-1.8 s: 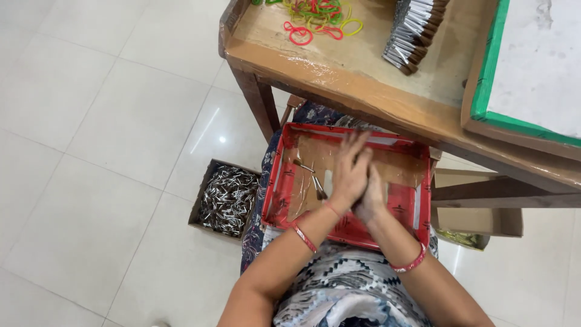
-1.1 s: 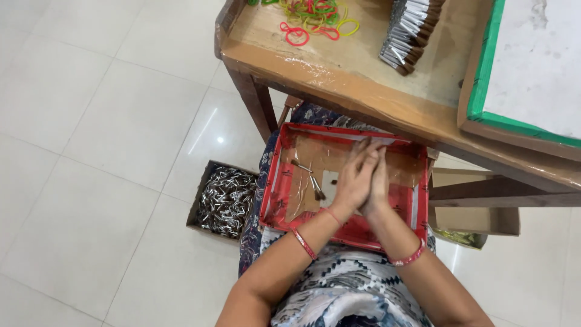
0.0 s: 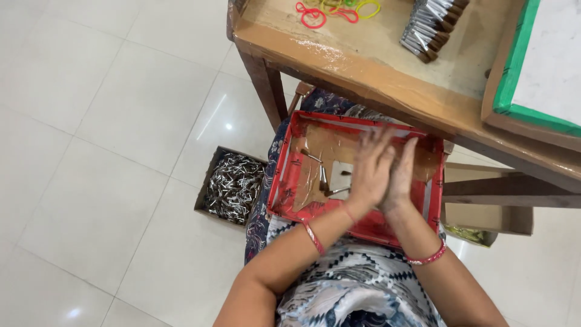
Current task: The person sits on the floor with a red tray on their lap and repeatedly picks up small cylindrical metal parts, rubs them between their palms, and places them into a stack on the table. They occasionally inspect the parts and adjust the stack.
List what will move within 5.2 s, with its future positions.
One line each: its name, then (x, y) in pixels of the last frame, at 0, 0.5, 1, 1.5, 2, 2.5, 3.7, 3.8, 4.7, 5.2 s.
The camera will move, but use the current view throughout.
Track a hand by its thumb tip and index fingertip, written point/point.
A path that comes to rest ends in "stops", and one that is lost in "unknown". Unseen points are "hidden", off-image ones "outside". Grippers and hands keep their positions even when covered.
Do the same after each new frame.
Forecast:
first bunch of metal brush heads: hidden hidden hidden hidden hidden hidden (395, 178) (396, 178) (398, 177) (374, 173)
left hand: (391, 148)/(393, 127) (392, 146)/(396, 129) (394, 151)/(401, 134) (403, 155)/(410, 139) (411, 160)/(414, 145) (415, 161)/(416, 144) (397, 168)/(412, 147) (416, 161)/(422, 143) (418, 172)/(422, 149) (322, 171)/(323, 161)
right hand: (412, 143)/(376, 139) (413, 142)/(374, 133) (413, 145)/(380, 140) (422, 145)/(391, 136) (433, 149)/(395, 137) (437, 150)/(401, 136) (432, 151)/(399, 135) (438, 152)/(407, 135) (435, 147)/(396, 139) (389, 161)/(382, 151)

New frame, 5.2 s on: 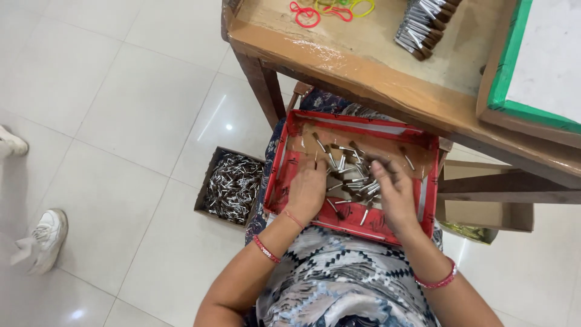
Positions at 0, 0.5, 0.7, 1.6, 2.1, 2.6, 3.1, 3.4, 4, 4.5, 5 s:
single metal brush head: hidden (336, 175) (341, 180) (344, 182) (346, 196) (359, 225) hidden hidden hidden hidden hidden
single metal brush head: hidden hidden hidden hidden hidden hidden hidden (340, 193) (343, 192) (349, 192) (358, 197)
left hand: (317, 174)/(318, 163) (337, 183)/(342, 167) (339, 178)/(342, 173) (338, 172)/(338, 183) (345, 191)/(342, 194) (347, 219)/(349, 219) (319, 179)/(316, 167) (338, 194)/(336, 187) (342, 178)/(343, 187) (344, 179)/(346, 191) (349, 181)/(351, 192)
right hand: (382, 164)/(375, 154) (342, 190)/(339, 179) (343, 189)/(342, 179) (350, 195)/(345, 194) (355, 208)/(348, 210) (365, 233)/(363, 231) (367, 201)/(388, 180) (340, 206)/(347, 187) (349, 203)/(365, 190) (356, 205)/(362, 189) (363, 208)/(356, 196)

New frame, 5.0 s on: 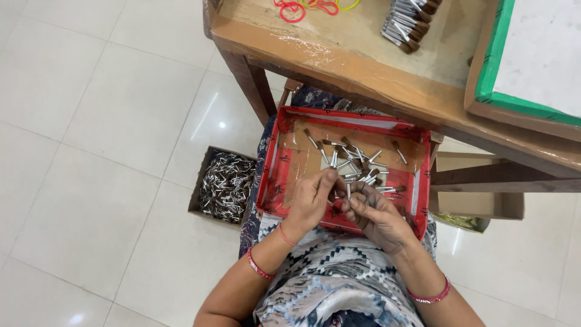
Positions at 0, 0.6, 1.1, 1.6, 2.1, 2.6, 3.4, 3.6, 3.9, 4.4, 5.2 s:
second bunch of metal brush heads: hidden hidden hidden hidden hidden (396, 5) (414, 12) (411, 49) (392, 80) (395, 104) (347, 161)
single metal brush head: (348, 189) (348, 209) (368, 226) hidden hidden hidden hidden hidden hidden hidden hidden
left hand: (338, 173)/(340, 185) (342, 204)/(343, 199) (346, 210)/(346, 204) (347, 195)/(360, 190) (314, 174)/(319, 168) (310, 180)/(312, 175) (311, 173)/(317, 168) (326, 142)/(325, 116) (358, 77)/(369, 40) (364, 132)/(379, 74) (325, 137)/(335, 121)
right hand: (353, 200)/(347, 189) (353, 212)/(355, 197) (372, 233)/(366, 202) (433, 191)/(431, 194) (400, 83)/(409, 53) (389, 27)/outside (396, 23)/(409, 6) (404, 40)/(401, 37) (383, 75)/(381, 64) (382, 97)/(383, 91) (370, 140)/(345, 141)

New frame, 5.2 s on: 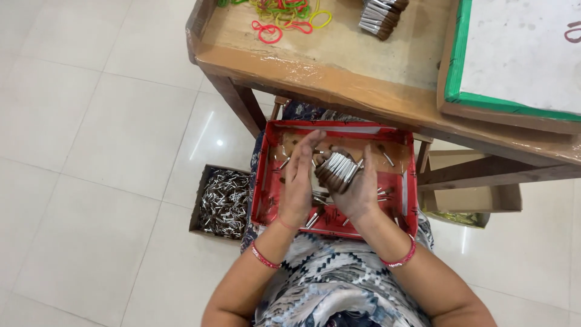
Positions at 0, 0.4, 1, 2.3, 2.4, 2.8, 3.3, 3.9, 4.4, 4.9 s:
left hand: (311, 152)/(321, 135) (311, 137)/(326, 128) (347, 148)/(347, 128) (327, 137)/(324, 118) (338, 146)/(336, 127) (317, 131)/(314, 115) (322, 135)/(321, 117) (326, 142)/(327, 125) (318, 139)/(326, 123) (324, 144)/(328, 126)
right hand: (357, 149)/(333, 152) (350, 153)/(331, 143) (358, 146)/(341, 132) (341, 142)/(323, 136) (341, 141)/(323, 132) (339, 144)/(323, 137) (338, 140)/(322, 134) (332, 138)/(317, 130) (326, 140)/(315, 130) (335, 131)/(316, 119)

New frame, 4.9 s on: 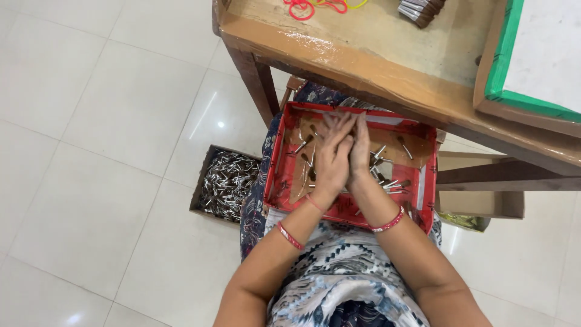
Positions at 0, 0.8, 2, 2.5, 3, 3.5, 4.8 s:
left hand: (348, 135)/(353, 117) (350, 131)/(351, 112) (335, 124)/(334, 109) (338, 132)/(338, 116) (341, 132)/(338, 116) (340, 133)/(338, 117) (334, 129)/(332, 114)
right hand: (358, 124)/(339, 109) (347, 126)/(334, 115) (336, 133)/(317, 127) (338, 134)/(319, 129) (340, 133)/(321, 124) stops

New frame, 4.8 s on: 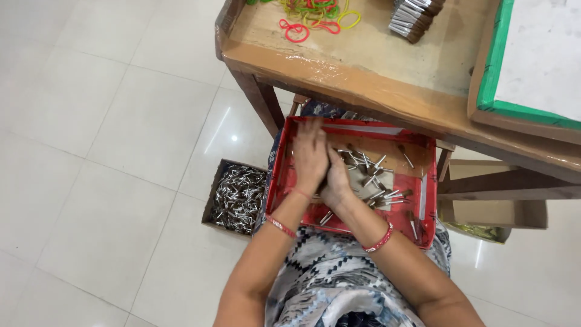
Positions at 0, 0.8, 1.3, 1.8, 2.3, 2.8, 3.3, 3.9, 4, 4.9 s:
second bunch of metal brush heads: (326, 173) (331, 176) hidden hidden hidden hidden hidden hidden (339, 174) hidden
left hand: (332, 140)/(331, 126) (331, 138)/(330, 122) (329, 133)/(327, 118) (327, 132)/(324, 118) (331, 139)/(330, 125) (334, 142)/(335, 127) (336, 140)/(336, 126) (337, 137)/(335, 120) (344, 141)/(342, 123) (339, 134)/(334, 118)
right hand: (339, 145)/(324, 134) (338, 146)/(318, 143) (344, 145)/(323, 138) (339, 146)/(320, 142) (336, 147)/(319, 141) (338, 146)/(321, 140) (342, 146)/(322, 142) (347, 144)/(329, 137) stops

